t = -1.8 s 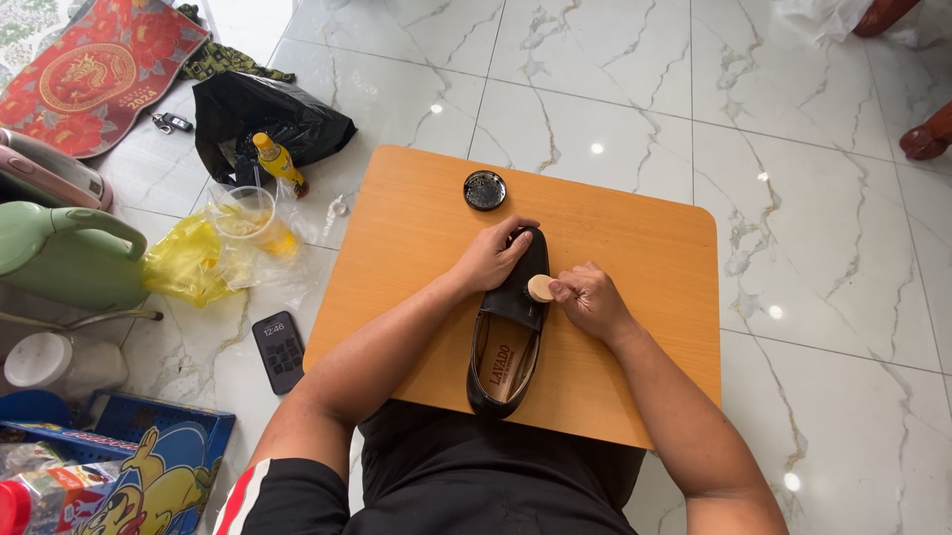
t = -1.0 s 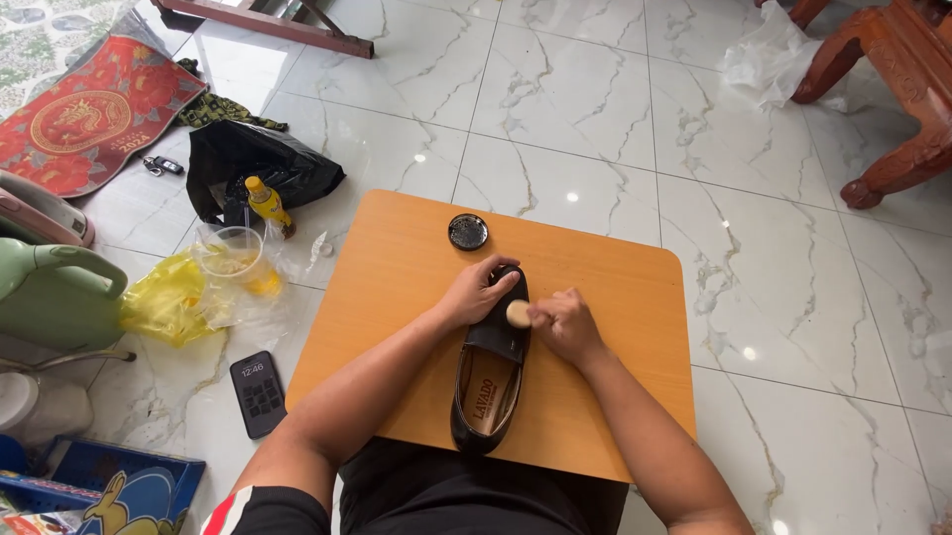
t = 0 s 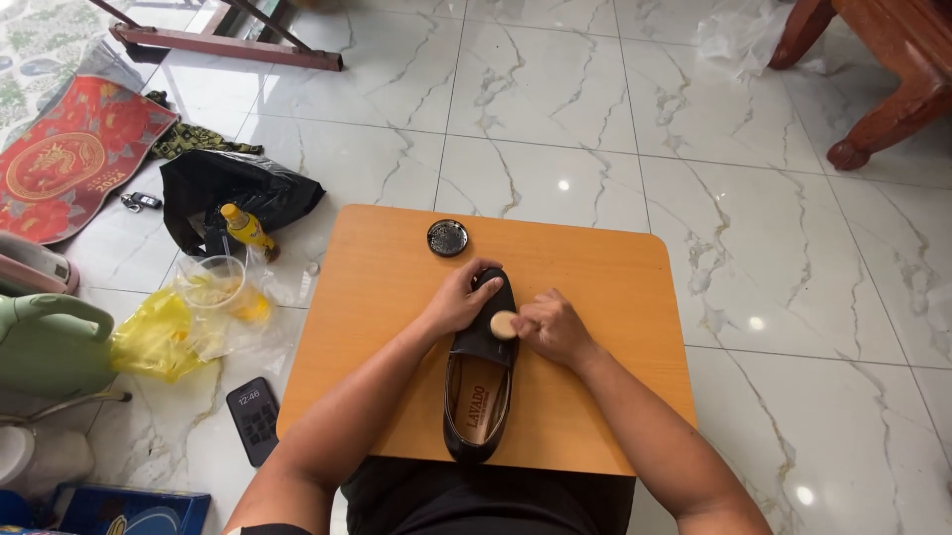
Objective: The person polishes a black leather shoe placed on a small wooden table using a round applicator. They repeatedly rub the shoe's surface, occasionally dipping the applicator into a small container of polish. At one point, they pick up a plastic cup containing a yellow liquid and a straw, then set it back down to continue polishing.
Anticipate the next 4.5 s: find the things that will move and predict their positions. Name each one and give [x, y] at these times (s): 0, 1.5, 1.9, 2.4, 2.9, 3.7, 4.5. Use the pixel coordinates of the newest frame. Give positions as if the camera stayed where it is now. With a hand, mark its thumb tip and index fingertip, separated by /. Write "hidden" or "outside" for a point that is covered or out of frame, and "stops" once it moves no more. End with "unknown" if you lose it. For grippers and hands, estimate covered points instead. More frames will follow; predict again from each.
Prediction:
round wooden polish brush: [507, 324] [500, 339] [499, 339] [517, 296] [507, 314] [496, 344] [494, 360]
right hand: [510, 316]/[535, 332] [503, 323]/[526, 341] [504, 326]/[525, 340] [525, 295]/[543, 320] [514, 311]/[536, 331] [496, 336]/[525, 343] [497, 345]/[523, 356]

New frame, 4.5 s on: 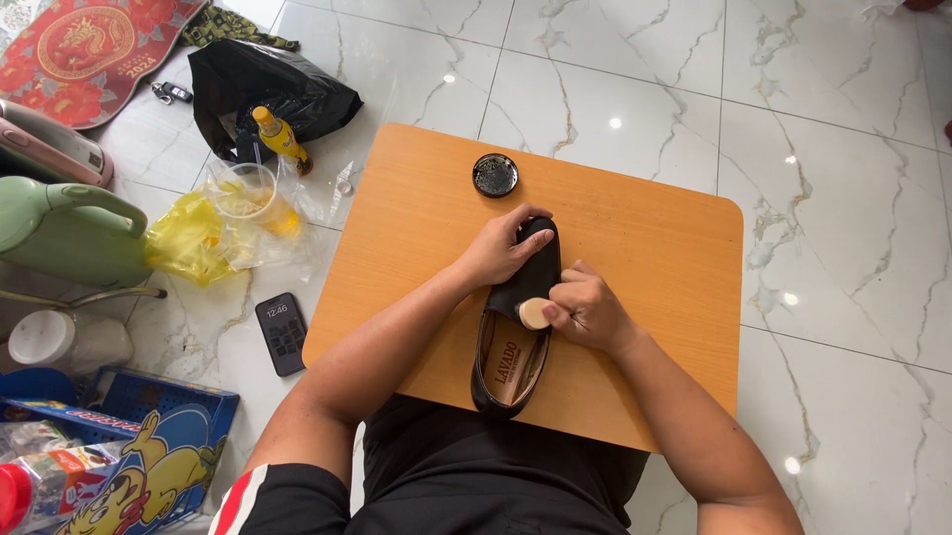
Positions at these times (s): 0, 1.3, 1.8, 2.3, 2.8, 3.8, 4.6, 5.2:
round wooden polish brush: [537, 314] [556, 290] [566, 269] [543, 303] [554, 302] [576, 272] [569, 273] [546, 302]
right hand: [544, 298]/[569, 313] [560, 278]/[586, 297] [570, 266]/[592, 286] [550, 290]/[578, 306] [559, 291]/[591, 306] [577, 269]/[608, 288] [572, 268]/[598, 289] [552, 289]/[579, 308]

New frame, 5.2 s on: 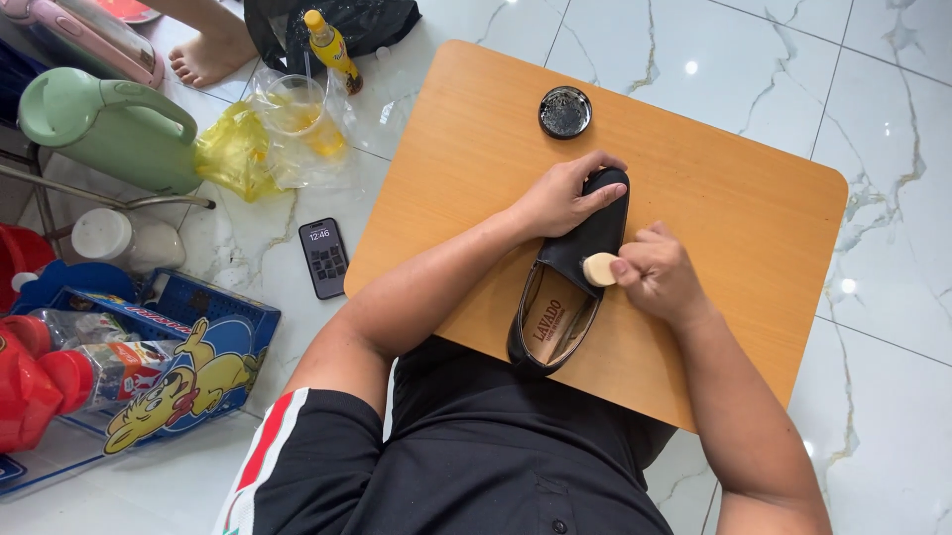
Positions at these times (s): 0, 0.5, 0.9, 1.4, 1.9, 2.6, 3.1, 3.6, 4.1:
round wooden polish brush: [602, 269] [618, 250] [620, 253] [625, 238] [622, 256] [665, 228] [617, 273] [622, 282] [658, 249]
black leather shoe: [568, 270] [566, 273] [567, 278] [569, 280] [566, 284] stops
left hand: [621, 191]/[625, 170] [620, 193]/[624, 171] [618, 194]/[622, 173] [619, 194]/[623, 175] [618, 197]/[623, 179] [619, 198]/[622, 184] [623, 203]/[608, 194] [567, 157]/[576, 139] [321, 130]/[259, 96]
right hand: [613, 256]/[637, 280] [626, 243]/[646, 263] [629, 249]/[646, 267] [636, 236]/[649, 260] [636, 245]/[653, 271] [695, 219]/[680, 268] [633, 260]/[642, 285] [642, 269]/[653, 284] [677, 233]/[673, 262]

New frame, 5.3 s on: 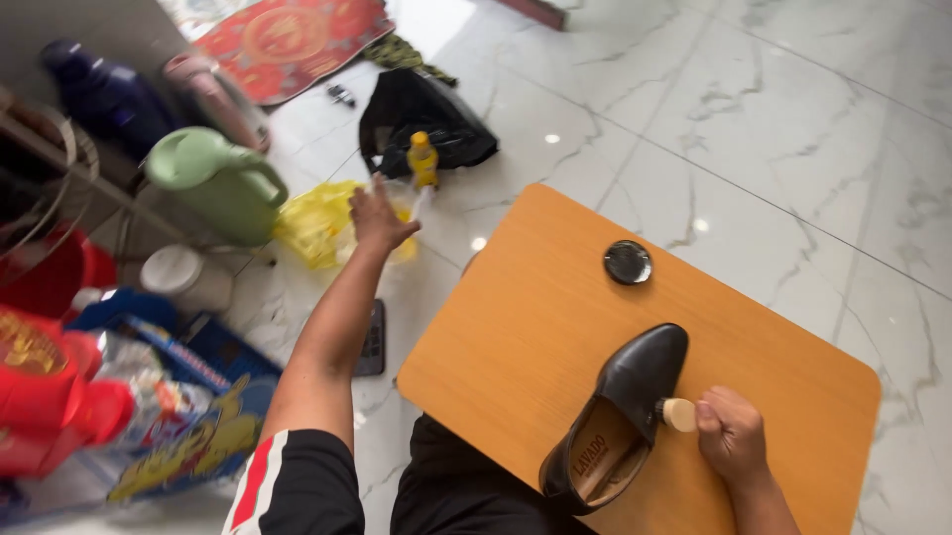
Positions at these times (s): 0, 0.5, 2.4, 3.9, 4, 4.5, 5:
round wooden polish brush: [680, 415] [678, 397] [678, 388] [678, 383] [678, 384] [668, 378] [659, 382]
clear plastic drink cup with straw and bag: [394, 220] [387, 239] outside [364, 208] [379, 199] [374, 220] [390, 223]
left hand: [415, 225]/[374, 176] [407, 277]/[386, 178] outside [363, 254]/[366, 142] [383, 231]/[373, 146] [394, 233]/[356, 187] [529, 289]/[530, 266]
right hand: [702, 402]/[702, 425] [701, 385]/[702, 415] [721, 497]/[719, 517] [697, 375]/[698, 401] [696, 374]/[698, 403] [689, 369]/[687, 395] [681, 376]/[676, 395]

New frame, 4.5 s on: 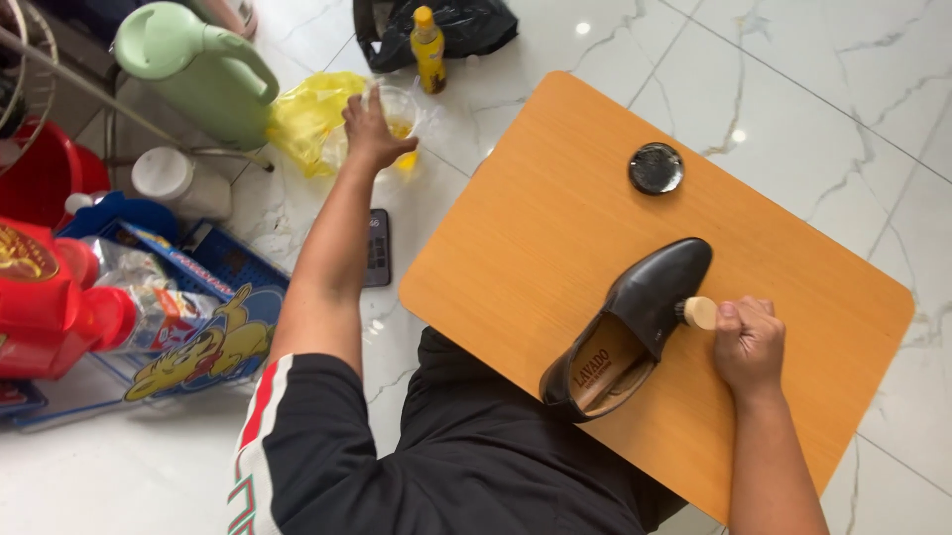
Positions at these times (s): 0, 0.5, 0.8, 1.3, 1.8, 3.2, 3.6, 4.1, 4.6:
round wooden polish brush: [701, 312] [692, 315] [692, 316] [651, 325] [691, 293] [675, 321] [708, 296] [680, 335] [677, 330]
left hand: [414, 142]/[372, 87] [560, 207]/[563, 179] [710, 276]/[659, 255] [721, 260]/[685, 247] [718, 260]/[687, 245] [692, 273]/[702, 253] [696, 273]/[701, 252] stops
right hand: [726, 304]/[718, 331] [718, 311]/[708, 330] [701, 324]/[706, 328] [667, 325]/[677, 336] [694, 309]/[703, 331] [672, 338]/[701, 356] [704, 309]/[713, 309] [687, 344]/[697, 325] [677, 341]/[697, 345]

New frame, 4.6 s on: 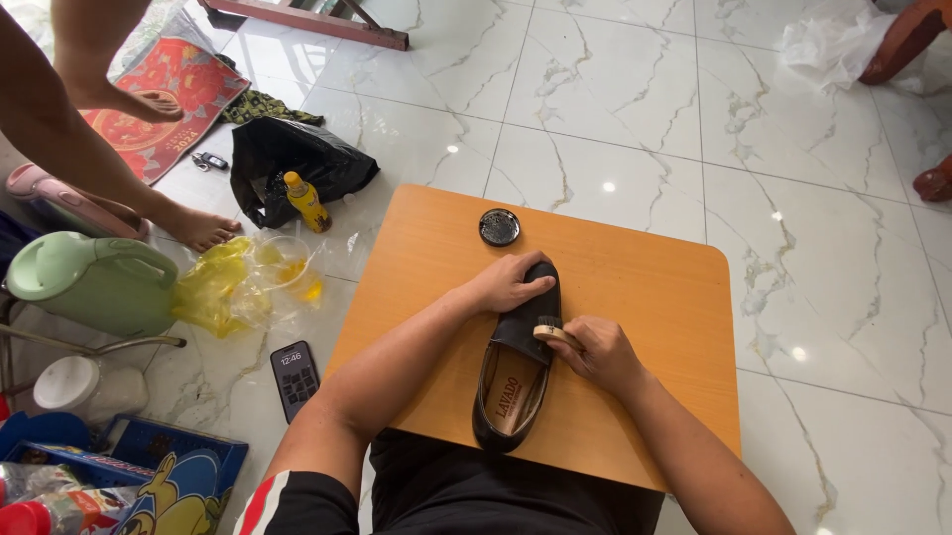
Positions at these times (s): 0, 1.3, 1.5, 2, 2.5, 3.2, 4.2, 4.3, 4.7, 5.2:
right hand: [553, 341]/[570, 338] [550, 347]/[567, 344] [552, 344]/[569, 341] [550, 336]/[566, 332] [550, 341]/[562, 332] [581, 303]/[581, 324] [561, 328]/[569, 341] [563, 325]/[571, 338] [561, 319]/[570, 338] [557, 317]/[565, 334]

